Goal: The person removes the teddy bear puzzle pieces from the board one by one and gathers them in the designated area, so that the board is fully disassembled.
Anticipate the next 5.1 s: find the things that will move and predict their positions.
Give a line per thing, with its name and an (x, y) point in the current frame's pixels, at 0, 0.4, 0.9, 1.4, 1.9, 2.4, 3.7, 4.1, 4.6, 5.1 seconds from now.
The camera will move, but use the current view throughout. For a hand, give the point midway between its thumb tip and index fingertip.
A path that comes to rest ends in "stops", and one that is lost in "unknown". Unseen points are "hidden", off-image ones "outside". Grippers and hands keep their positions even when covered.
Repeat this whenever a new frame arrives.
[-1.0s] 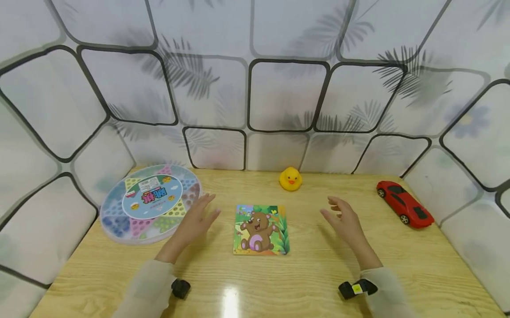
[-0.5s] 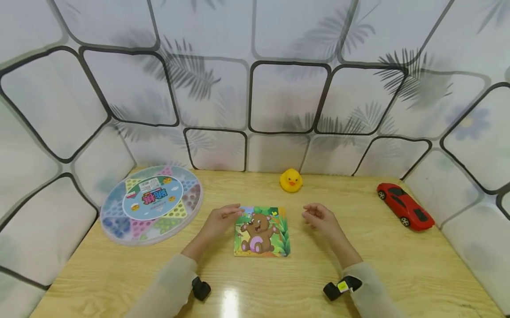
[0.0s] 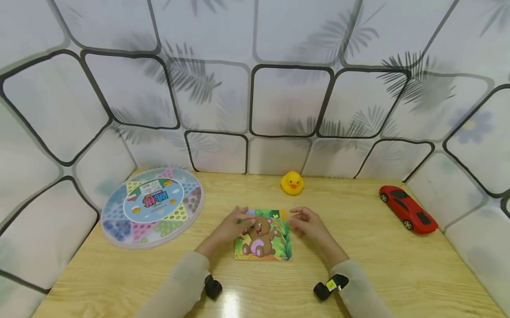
green puzzle piece with yellow flower: (277, 219) (277, 219) (277, 219) (277, 219) (277, 218) (277, 218) (291, 212) (299, 211) stops
right hand: (290, 214) (284, 218) (281, 220) (280, 220) (280, 218) (280, 218) (296, 209) (304, 208) stops

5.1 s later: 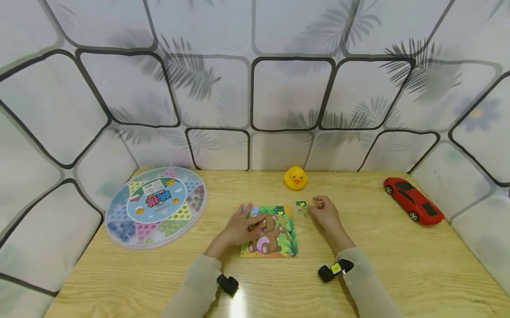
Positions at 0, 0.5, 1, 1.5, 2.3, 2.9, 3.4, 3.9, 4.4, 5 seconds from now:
right hand: (310, 202) (309, 202) (299, 202) (283, 208) (275, 213) stops

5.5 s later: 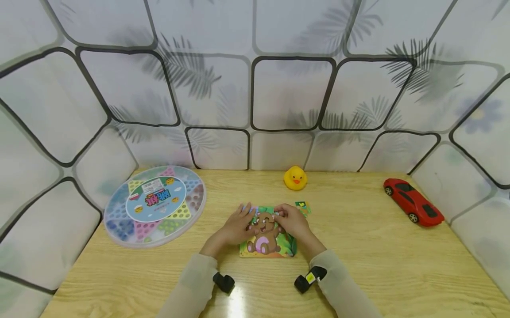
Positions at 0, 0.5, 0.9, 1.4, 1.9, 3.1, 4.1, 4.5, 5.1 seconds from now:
puzzle piece with brown bear head: (267, 213) (267, 213) (268, 212) (280, 210) (306, 205) (323, 206) stops
right hand: (273, 214) (273, 216) (275, 214) (288, 207) (315, 201) (331, 205) (333, 205) (333, 204) (329, 203)

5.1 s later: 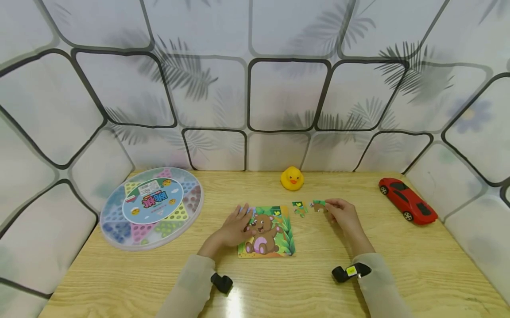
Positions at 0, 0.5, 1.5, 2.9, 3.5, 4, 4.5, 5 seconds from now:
right hand: (325, 202) (314, 203) (283, 207) (255, 217) (253, 216) stops

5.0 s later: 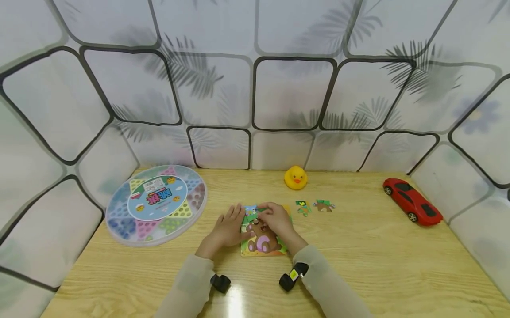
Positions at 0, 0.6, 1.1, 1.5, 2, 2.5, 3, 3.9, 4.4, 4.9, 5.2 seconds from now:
blue and green corner puzzle piece: (252, 214) (254, 211) (260, 208) (280, 206) (316, 201) (340, 203) (345, 204) stops
right hand: (257, 210) (259, 208) (266, 205) (287, 203) (322, 199) (345, 201) (351, 203) (352, 207) (353, 206) (353, 205) (339, 205)

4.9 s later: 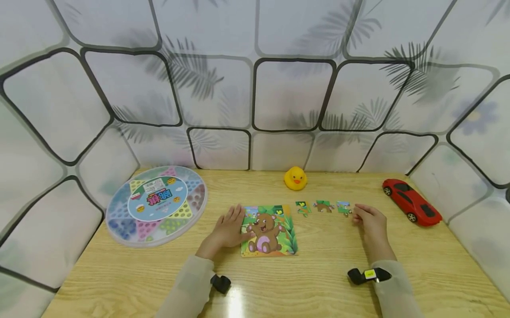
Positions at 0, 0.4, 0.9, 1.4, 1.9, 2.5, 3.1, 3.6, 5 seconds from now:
right hand: (353, 205) (338, 205) (301, 218) (284, 225) (283, 225) (284, 226) (285, 227) (285, 227) (286, 223)

